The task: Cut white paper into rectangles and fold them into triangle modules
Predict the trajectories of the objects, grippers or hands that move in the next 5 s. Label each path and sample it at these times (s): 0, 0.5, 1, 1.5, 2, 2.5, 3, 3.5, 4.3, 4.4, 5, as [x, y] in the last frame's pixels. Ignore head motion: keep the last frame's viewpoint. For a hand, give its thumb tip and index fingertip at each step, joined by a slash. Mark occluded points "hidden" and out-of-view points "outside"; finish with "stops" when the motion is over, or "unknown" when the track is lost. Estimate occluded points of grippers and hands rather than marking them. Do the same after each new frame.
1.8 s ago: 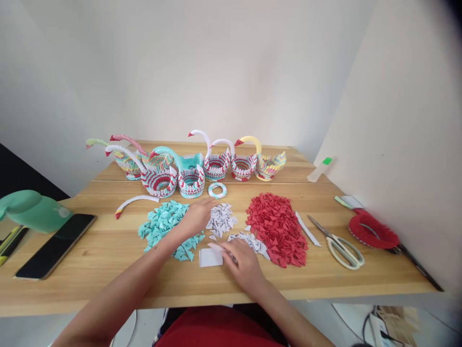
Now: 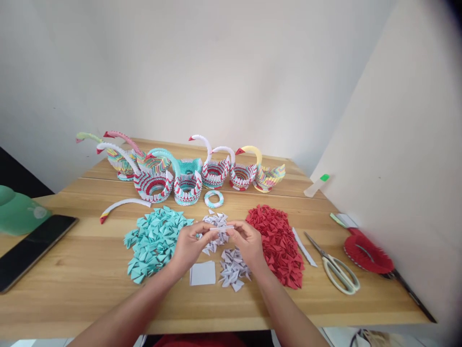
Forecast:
small white paper rectangle: [222, 229] [221, 230] [220, 232] [219, 234] [221, 230] [222, 233] [223, 232] [225, 228] [215, 222] [213, 220] [220, 233]
left hand: [218, 230]/[218, 235] [219, 232]/[219, 236] [220, 234]/[219, 238] [221, 235]/[219, 245] [220, 232]/[217, 243] [221, 234]/[217, 247] [222, 232]/[218, 245] [210, 218]/[211, 228] [214, 223]/[214, 233] [211, 221]/[211, 231] [219, 230]/[215, 242]
right hand: [228, 229]/[226, 226] [229, 229]/[228, 229] [229, 230]/[228, 232] [228, 232]/[227, 234] [226, 233]/[225, 232] [226, 234]/[234, 246] [227, 234]/[236, 246] [228, 233]/[232, 243] [228, 231]/[230, 242] [231, 229]/[231, 238] [229, 236]/[221, 235]

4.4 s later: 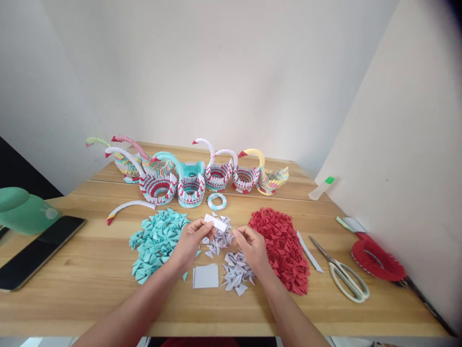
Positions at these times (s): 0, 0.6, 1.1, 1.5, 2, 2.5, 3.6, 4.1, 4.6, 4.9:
small white paper rectangle: [216, 223] [223, 235] [222, 234] [223, 233] [226, 232] [226, 233] [228, 237] stops
left hand: [214, 223]/[214, 233] [221, 232]/[218, 245] [221, 239]/[223, 250] [222, 237]/[221, 240] [222, 237]/[222, 240] [224, 237]/[224, 244] [227, 240]/[225, 243] [228, 242]/[225, 249] [226, 241]/[224, 251] [225, 244]/[224, 254]
right hand: [234, 232]/[234, 241] [232, 239]/[224, 237] [225, 238]/[223, 241] [222, 235]/[221, 228] [226, 234]/[225, 230] [227, 234]/[226, 231] [231, 233]/[231, 237] [233, 237]/[231, 240] [231, 235]/[232, 238] [232, 237]/[231, 243]

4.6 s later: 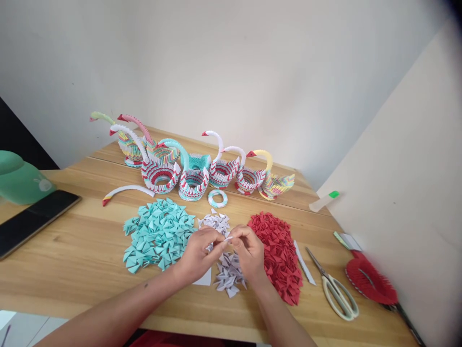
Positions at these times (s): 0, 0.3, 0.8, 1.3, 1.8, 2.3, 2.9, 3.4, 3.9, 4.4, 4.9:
small white paper rectangle: [229, 239] [228, 241] [228, 238] [230, 235] [227, 233] [225, 240] [226, 236] [227, 231] [224, 230] stops
left hand: [226, 241]/[222, 251] [224, 244]/[222, 254] [228, 242]/[225, 248] [223, 238]/[223, 246] [221, 234]/[219, 245] [224, 241]/[222, 251] [224, 238]/[222, 248] [225, 235]/[224, 234] [223, 232]/[221, 228] [222, 229]/[218, 241] [219, 229]/[220, 239]
right hand: [232, 236]/[232, 239] [232, 238]/[231, 243] [233, 235]/[231, 236] [230, 236]/[228, 236] [232, 231]/[229, 238] [227, 236]/[227, 240] [232, 231]/[230, 232] [233, 231]/[229, 223] [229, 234]/[224, 234] [230, 234]/[219, 236] [229, 231]/[227, 233]

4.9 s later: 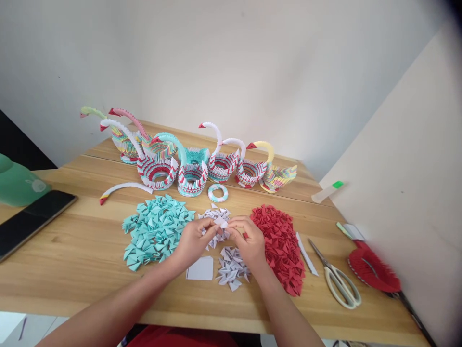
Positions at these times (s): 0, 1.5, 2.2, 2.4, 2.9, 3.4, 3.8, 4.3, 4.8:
small white paper rectangle: [222, 224] [226, 223] [222, 229] [221, 230] [219, 231] [218, 231] [219, 230] [221, 233] [224, 236]
left hand: [219, 225]/[221, 235] [224, 227]/[220, 232] [222, 227]/[222, 231] [222, 227]/[220, 232] [221, 226]/[217, 231] [220, 224]/[218, 230] [222, 223]/[220, 230] [224, 226]/[220, 233] [227, 234]/[222, 238]
right hand: [230, 227]/[228, 229] [224, 230]/[221, 221] [227, 227]/[225, 226] [228, 227]/[224, 227] [232, 229]/[221, 229] [230, 230]/[219, 228] [232, 229]/[220, 228] [228, 227]/[223, 231] [226, 230]/[227, 237]

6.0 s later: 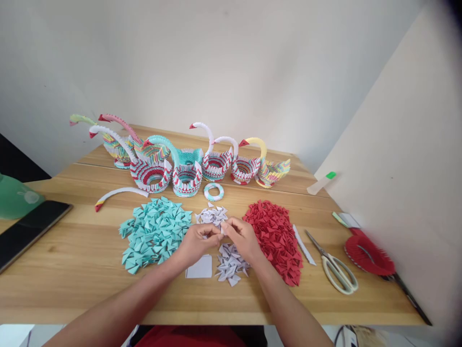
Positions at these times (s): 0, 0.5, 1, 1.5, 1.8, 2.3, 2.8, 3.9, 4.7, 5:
left hand: [223, 235]/[219, 243] [216, 219]/[218, 230] [218, 223]/[215, 231] [218, 223]/[216, 232] [218, 224]/[216, 233] [218, 221]/[213, 233] [217, 226]/[214, 236] [219, 229]/[218, 235] [222, 233]/[222, 237] [223, 233]/[220, 240]
right hand: [222, 223]/[228, 236] [225, 224]/[222, 224] [225, 223]/[221, 222] [225, 221]/[222, 230] [222, 225]/[220, 229] [222, 225]/[221, 227] [225, 230]/[216, 231] [221, 228]/[218, 222] [226, 223]/[228, 231] [225, 225]/[229, 233]

